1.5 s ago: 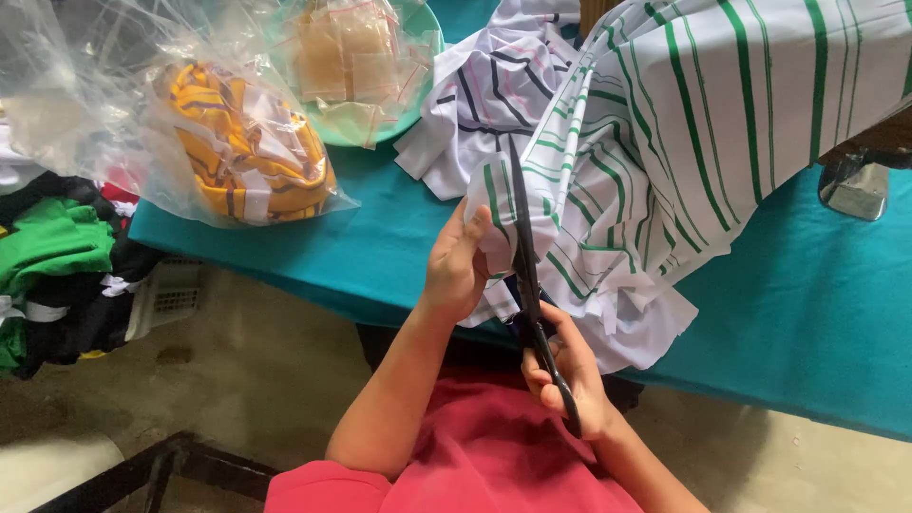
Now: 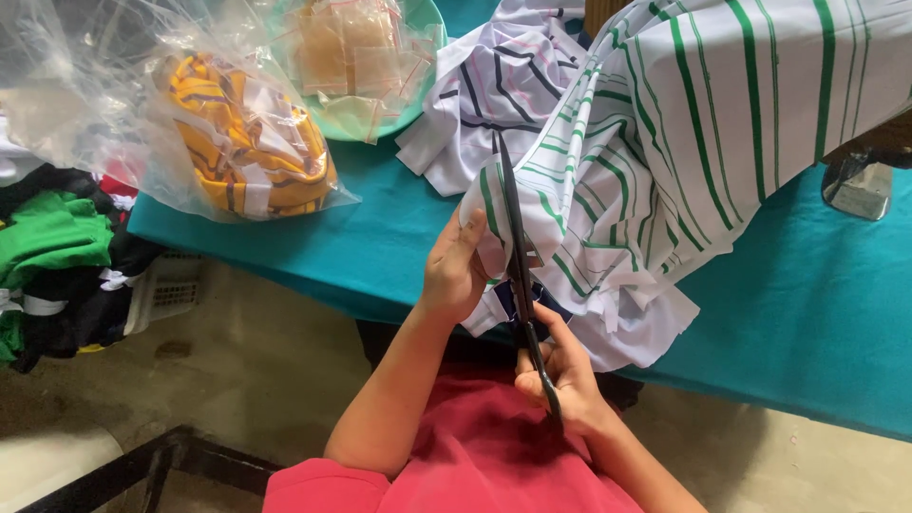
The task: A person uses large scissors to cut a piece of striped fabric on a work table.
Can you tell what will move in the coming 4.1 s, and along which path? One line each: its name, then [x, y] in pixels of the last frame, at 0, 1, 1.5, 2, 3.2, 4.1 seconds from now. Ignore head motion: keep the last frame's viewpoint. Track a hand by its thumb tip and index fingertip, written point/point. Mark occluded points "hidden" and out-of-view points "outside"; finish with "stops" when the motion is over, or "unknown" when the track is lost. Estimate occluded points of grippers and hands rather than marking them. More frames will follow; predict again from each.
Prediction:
large black scissors: [522, 282] [535, 281] [541, 274] [650, 201] [666, 213] [666, 213]
white fabric with green stripes: [670, 135] [669, 139] [701, 132] stops
small strip of green-striped fabric: hidden [500, 231] [504, 243] [493, 279] [562, 297] [592, 309]
left hand: [479, 214]/[497, 182] [498, 241]/[526, 212] [508, 239]/[521, 225] [511, 260]/[490, 278] [553, 310]/[549, 314] [566, 330]/[572, 283]
right hand: [518, 380]/[524, 304] [525, 373]/[527, 298] [530, 350]/[540, 282] [664, 272]/[671, 239] [600, 294]/[589, 285] [613, 306]/[634, 258]

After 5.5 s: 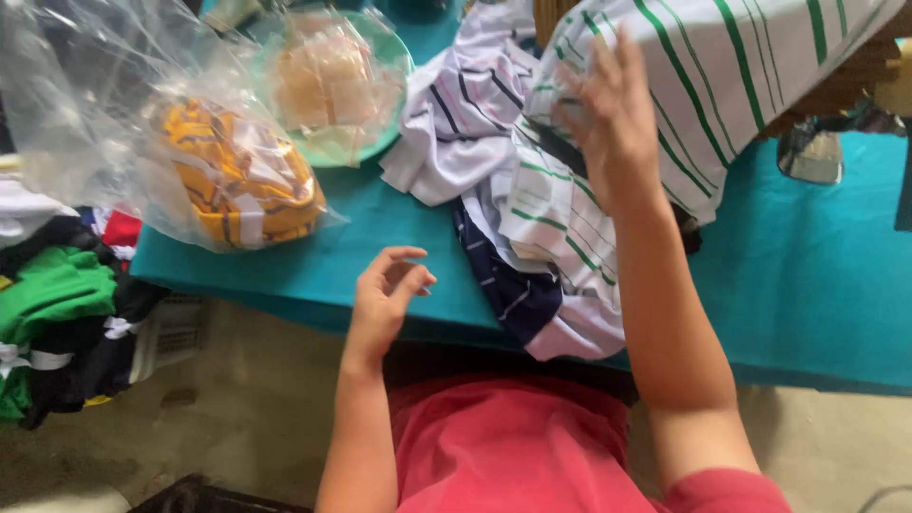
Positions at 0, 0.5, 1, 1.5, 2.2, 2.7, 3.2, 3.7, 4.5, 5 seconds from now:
large black scissors: [581, 165] [581, 165] [581, 165] [581, 165] [581, 165] [581, 165] [581, 165] [631, 188] [728, 220] [749, 262]
white fabric with green stripes: [670, 107] [670, 107] [670, 107] [670, 107] [626, 135] [635, 131] [641, 128] [634, 134] [639, 131] [643, 125]
left hand: [424, 268]/[425, 258] [576, 300]/[561, 235] [599, 219]/[580, 147] [533, 170]/[525, 129] [455, 147]/[473, 161] [477, 138]/[486, 146] [487, 141]/[494, 155] [502, 146]/[494, 151] [481, 143]/[492, 145] [496, 143]/[499, 145]
right hand: [591, 89]/[626, 27] [598, 262]/[604, 198] [683, 286]/[581, 217] [616, 209]/[628, 188] [627, 200]/[640, 185] [630, 201]/[640, 183] [641, 207]/[642, 184] [629, 204]/[640, 183] [716, 255]/[732, 208] [741, 286]/[760, 268]

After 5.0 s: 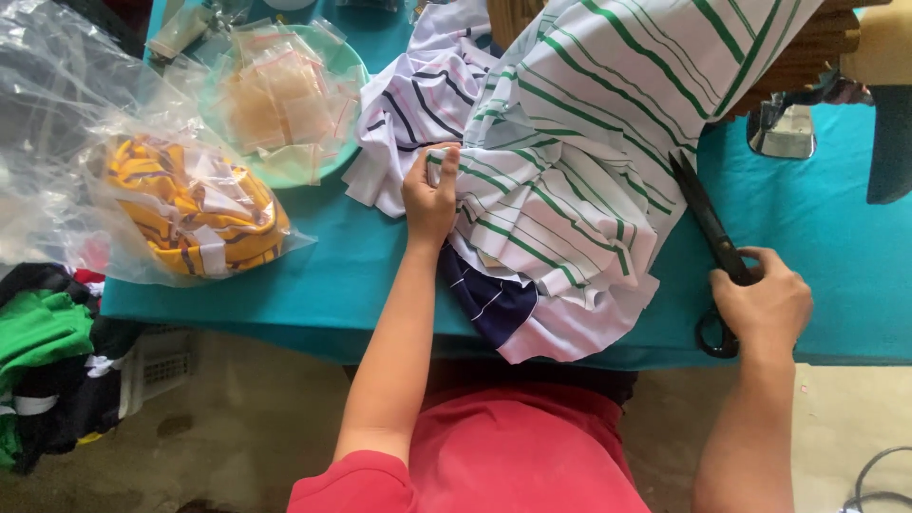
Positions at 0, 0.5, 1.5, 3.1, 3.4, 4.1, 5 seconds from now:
white fabric with green stripes: [598, 121] [592, 119] [564, 135] [567, 108] [567, 107] [559, 111] [554, 114]
left hand: [452, 152]/[458, 151] [468, 141]/[446, 90] [415, 271]/[418, 274] [450, 220]/[433, 184] [445, 246]/[445, 240] [491, 264]/[493, 233] [472, 244]/[484, 232]
right hand: [720, 272]/[739, 252] [554, 283]/[555, 228] [658, 168]/[683, 148] unknown

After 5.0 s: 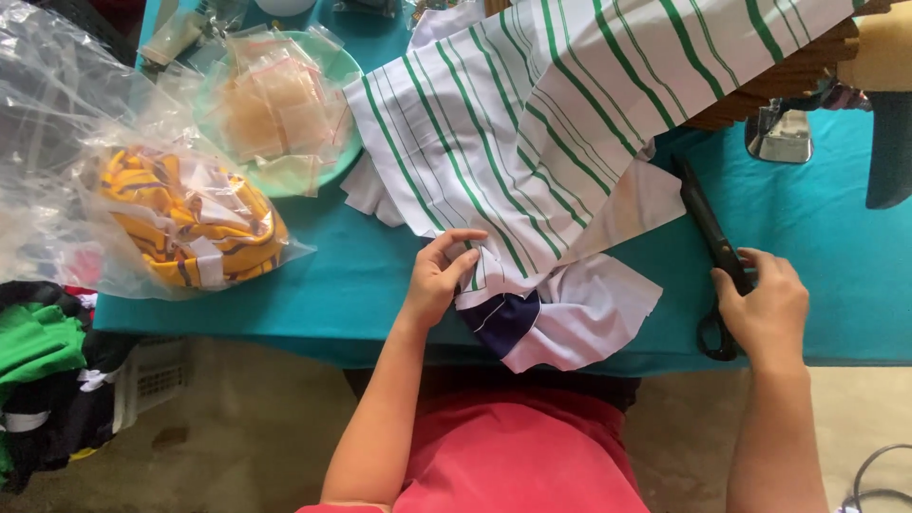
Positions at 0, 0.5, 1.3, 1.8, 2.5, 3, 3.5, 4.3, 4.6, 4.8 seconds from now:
large black scissors: [722, 254] [720, 246] [549, 343] [473, 329] [461, 337] [492, 346] [592, 240] [582, 231] [581, 232] [580, 241]
left hand: [473, 252]/[485, 240] [474, 253]/[484, 242] [453, 245]/[484, 253] [476, 261]/[467, 285] [461, 258]/[471, 287] [419, 254]/[477, 275] [462, 244]/[483, 269] [456, 281]/[476, 268] [483, 299]/[485, 265] [475, 287]/[475, 252]
right hand: [719, 271]/[741, 253] [723, 257]/[739, 249] [550, 319]/[520, 336] [469, 339]/[463, 332] [476, 435]/[474, 360] [490, 439]/[485, 376] [547, 336]/[564, 261] [555, 288]/[561, 235] [557, 292]/[564, 236] [569, 293]/[562, 238]

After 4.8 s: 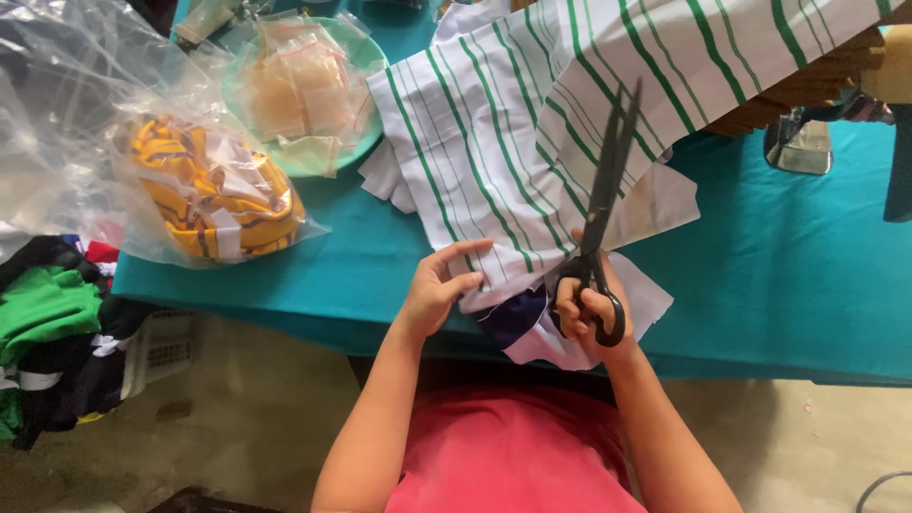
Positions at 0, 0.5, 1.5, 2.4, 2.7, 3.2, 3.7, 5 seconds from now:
large black scissors: [593, 235] [592, 235] [564, 387] [566, 394] [566, 393] [569, 384] [670, 307] [668, 169]
white fabric with green stripes: [563, 121] [564, 130] [560, 127] [568, 121] [571, 114] [575, 107] stops
left hand: [485, 276]/[488, 242] [488, 274]/[486, 243] [496, 255]/[493, 215] [483, 261]/[493, 256] [484, 262]/[489, 227] [481, 263]/[490, 252] [482, 262]/[490, 246] [473, 267]/[485, 247]
right hand: [578, 286]/[574, 233] [569, 286]/[572, 232] [610, 465]/[569, 398] [610, 465]/[566, 403] [613, 463]/[569, 402] [607, 462]/[571, 396] [647, 380]/[669, 307] [655, 230]/[684, 183]

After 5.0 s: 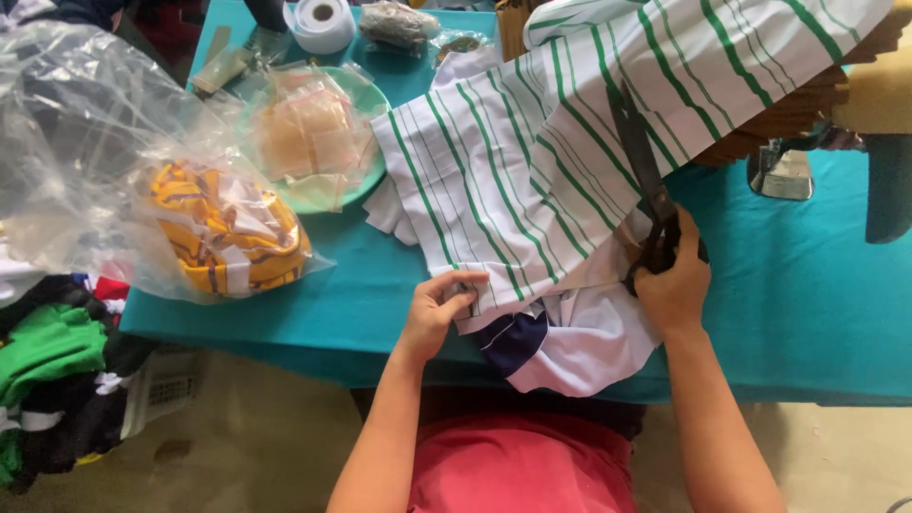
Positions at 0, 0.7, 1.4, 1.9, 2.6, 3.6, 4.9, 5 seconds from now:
large black scissors: [657, 197] [740, 129] [560, 367] [558, 412] [562, 412] [567, 409] [606, 144] [605, 146]
white fabric with green stripes: [567, 143] [567, 125] [560, 141] [555, 148] [551, 157] [543, 166] [537, 143] [541, 147]
left hand: [476, 294]/[487, 274] [447, 264]/[477, 249] [470, 249]/[475, 213] [479, 299]/[475, 258] [485, 306]/[471, 244] [474, 311]/[460, 257] [497, 224]/[483, 168] [495, 260]/[485, 218]
right hand: [649, 254]/[674, 209] [684, 200]/[740, 146] [593, 459]/[559, 380] [587, 482]/[554, 429] [606, 489]/[565, 427] [601, 497]/[576, 413] [539, 177]/[612, 116] [543, 200]/[603, 143]

